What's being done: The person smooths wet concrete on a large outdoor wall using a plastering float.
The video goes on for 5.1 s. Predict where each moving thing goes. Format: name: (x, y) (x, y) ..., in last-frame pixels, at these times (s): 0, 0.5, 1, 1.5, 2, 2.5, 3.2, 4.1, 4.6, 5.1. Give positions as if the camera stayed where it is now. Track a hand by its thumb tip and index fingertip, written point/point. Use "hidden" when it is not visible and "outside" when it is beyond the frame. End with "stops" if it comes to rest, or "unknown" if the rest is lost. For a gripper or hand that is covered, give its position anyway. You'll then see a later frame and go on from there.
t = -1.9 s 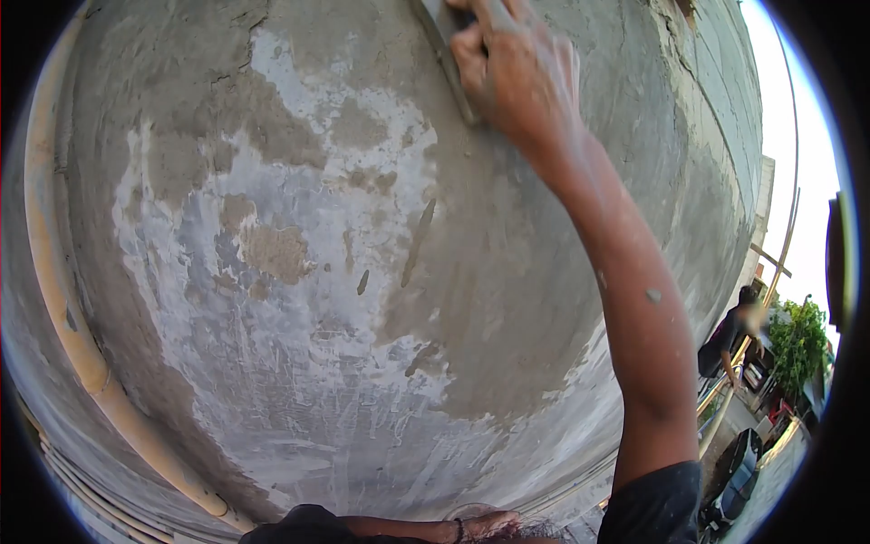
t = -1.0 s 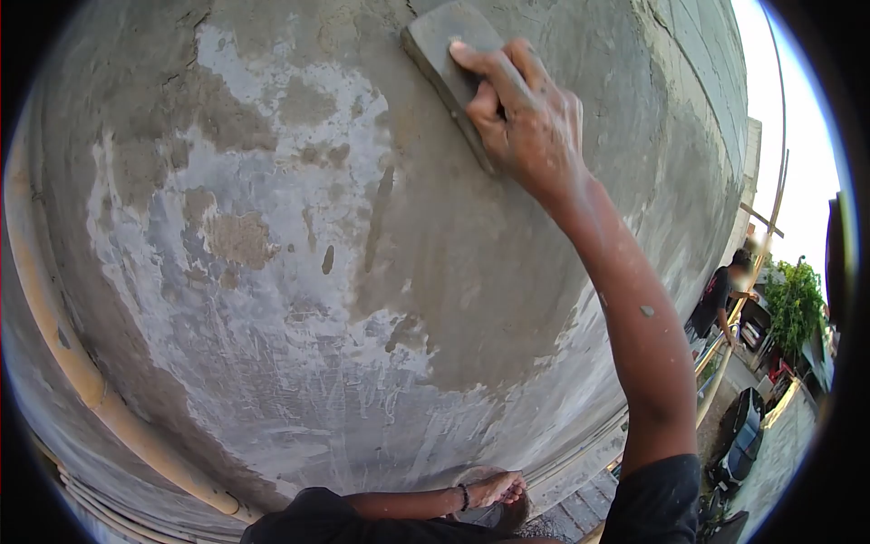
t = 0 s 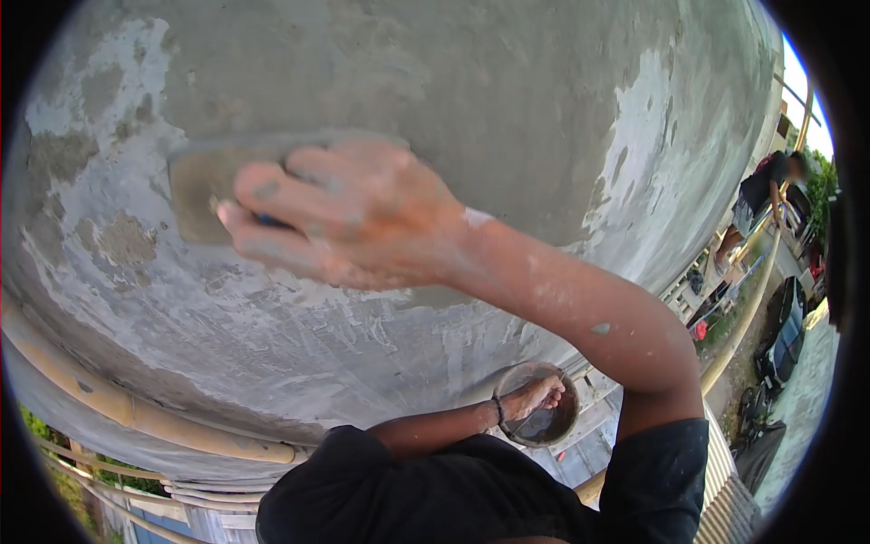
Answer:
plastering float with blue handle: (272, 184) (627, 329) (544, 422) (548, 421) (552, 420) (567, 399) outside outside outside outside
small bucket with wire handle: (536, 404) (538, 399) (566, 393) (573, 395) (569, 406) (556, 400) (543, 410) (539, 410) stops
left hand: (560, 381)/(561, 390) (558, 383)/(563, 392) (577, 378)/(581, 389) (583, 386)/(584, 397) (578, 382)/(582, 393) (565, 371)/(570, 382) (555, 378)/(557, 387) stops
right hand: (288, 231)/(268, 215) (621, 348)/(622, 328) (551, 406)/(552, 407) (530, 396)/(528, 396) (564, 410)/(554, 410) (581, 405)/(576, 404) unknown

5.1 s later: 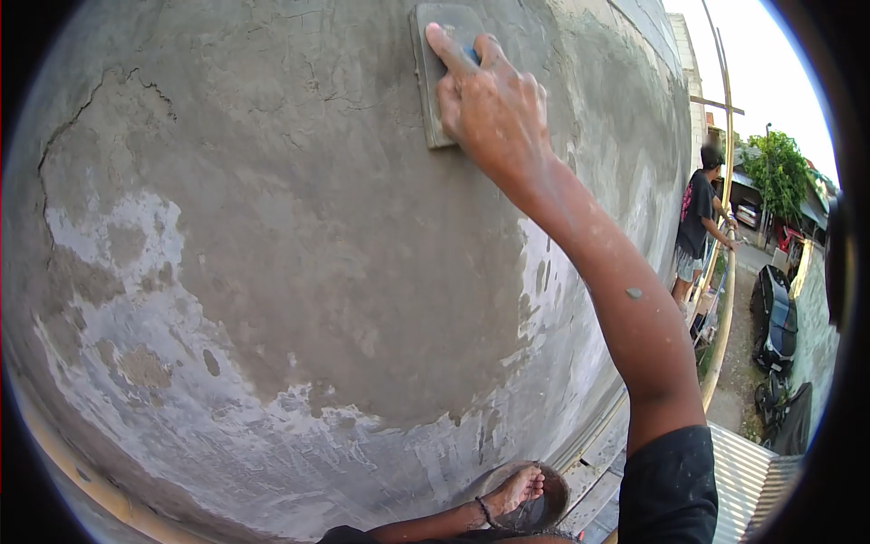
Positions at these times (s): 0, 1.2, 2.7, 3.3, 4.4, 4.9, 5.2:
plastering float with blue handle: (447, 75) (499, 246) (546, 49) (524, 191) (502, 269) (409, 224) (377, 147)
small bucket with wire handle: (523, 499) (526, 500) (539, 493) (554, 483) (544, 493) (540, 495) (536, 495)
left hand: (536, 470)/(540, 478) (531, 471)/(536, 480) (541, 460)/(546, 469) (555, 462)/(559, 471) (557, 468)/(560, 478) stops
right hand: (447, 71)/(440, 31) (512, 263)/(493, 213) (560, 49)/(552, 22) (528, 214)/(523, 165) (496, 285)/(484, 234) (413, 223)/(399, 160) (415, 115)/(398, 81)

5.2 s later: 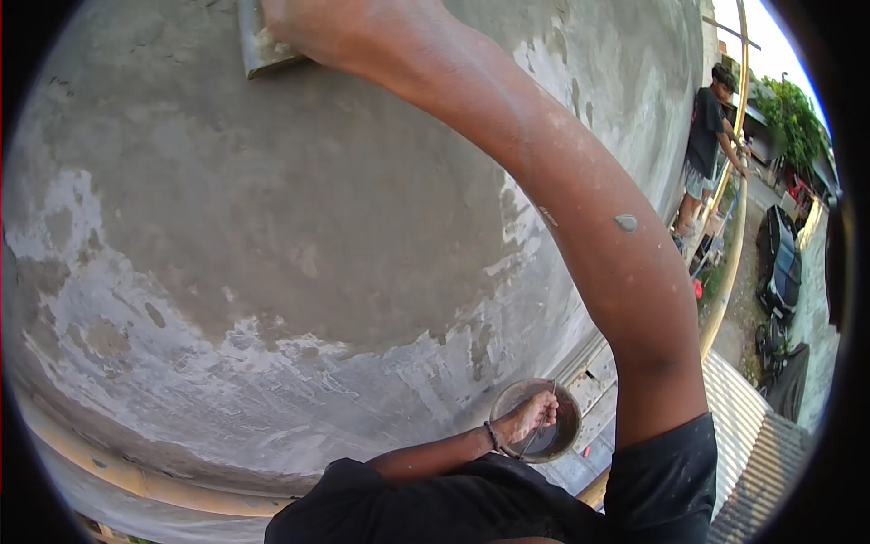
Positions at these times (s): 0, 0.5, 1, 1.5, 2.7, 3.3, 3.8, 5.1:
plastering float with blue handle: (266, 34) (652, 339) (680, 400) (583, 416) (521, 383) (556, 395) hidden hidden
small bucket with wire handle: (534, 420) (559, 406) (604, 382) (610, 386) (533, 390) (561, 384) (568, 385) hidden
left hand: (550, 395)/(555, 406) (555, 387)/(562, 400) (601, 358)/(607, 370) (620, 363)/(622, 378) (570, 389)/(582, 392) (442, 415)/(450, 414) (357, 506)/(360, 506) (558, 528)/(568, 519)
right hand: outside (661, 341)/(670, 322) (686, 404)/(694, 389) (598, 397)/(601, 395) (612, 360)/(569, 380) (591, 343)/(593, 364) (576, 352)/(585, 361) (542, 348)/(555, 347)

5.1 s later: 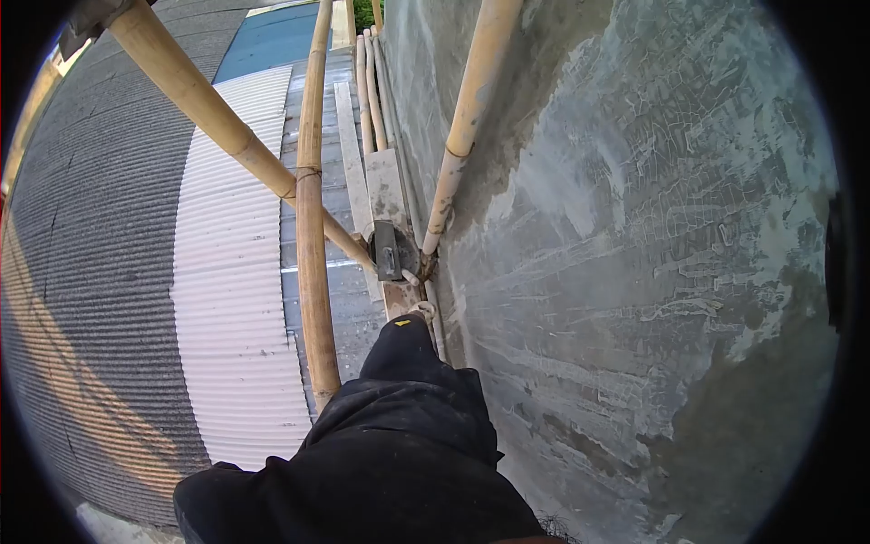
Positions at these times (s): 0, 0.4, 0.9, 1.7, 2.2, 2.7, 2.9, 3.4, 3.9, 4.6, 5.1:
plastering float with blue handle: hidden hidden (341, 307) (367, 286) hidden hidden hidden (432, 296) (469, 288) hidden hidden
small bucket with wire handle: hidden (305, 389) (334, 304) (381, 286) (361, 256) (391, 244) (396, 255) (435, 310) (402, 334) (358, 299) (345, 301)
left hand: (318, 393)/(323, 405) (301, 374)/(308, 383) (299, 281)/(322, 283) (286, 251)/(301, 258) (375, 237)/(390, 245) (405, 230)/(418, 232) (417, 232)/(432, 234) (435, 256)/(454, 260) (409, 277)/(429, 288) (361, 260)/(373, 277) (344, 263)/(353, 277)
right hand: (525, 479)/(516, 489) (515, 484)/(507, 495) (461, 345)/(447, 355) (401, 249)/(381, 281) (413, 226)/(381, 259) (404, 264)/(409, 246) (405, 264)/(412, 247) (421, 274)/(418, 278) (481, 273)/(467, 263) unknown

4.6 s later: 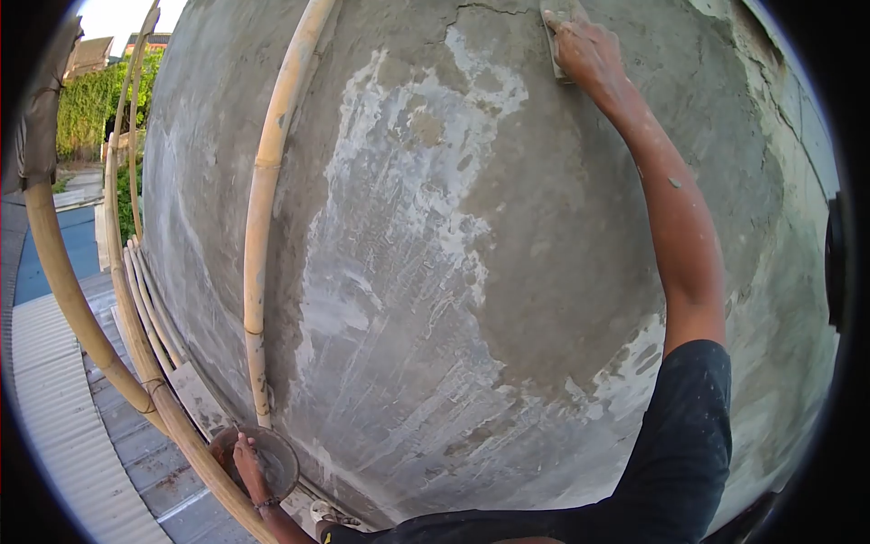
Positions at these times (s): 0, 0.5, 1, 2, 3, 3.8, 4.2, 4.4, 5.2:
plastering float with blue handle: (561, 38) (559, 74) (554, 21) (551, 33) outside (565, 17) (569, 19) (566, 13) (565, 12)
small bucket with wire handle: (254, 466) (245, 478) (248, 473) (248, 468) hidden (243, 481) (254, 475) stops
left hand: (238, 433)/(253, 446) (225, 447)/(238, 457) (227, 453)/(241, 461) (224, 445)/(236, 451) unknown
right hand: (558, 33)/(549, 21) (552, 56)/(542, 36) (555, 9)/outside (546, 8)/outside outside outside stops

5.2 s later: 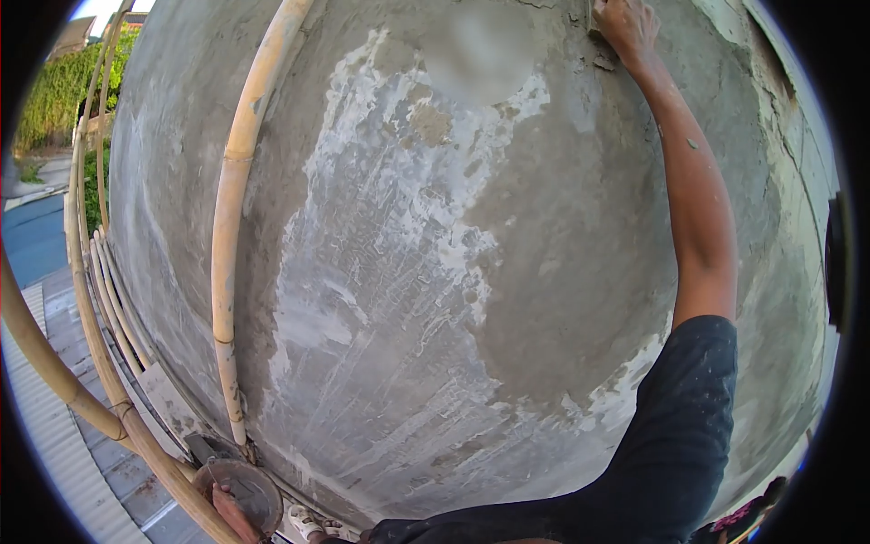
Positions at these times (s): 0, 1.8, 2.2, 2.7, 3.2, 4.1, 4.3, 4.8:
plastering float with blue handle: (597, 15) (585, 10) (574, 138) (579, 68) (498, 240) (552, 180) (559, 122) (463, 193)
right hand: outside outside (574, 147)/(567, 105) (578, 71)/(567, 37) (510, 250)/(487, 209) (562, 182)/(562, 146) (563, 125)/(559, 96) (475, 206)/(459, 178)

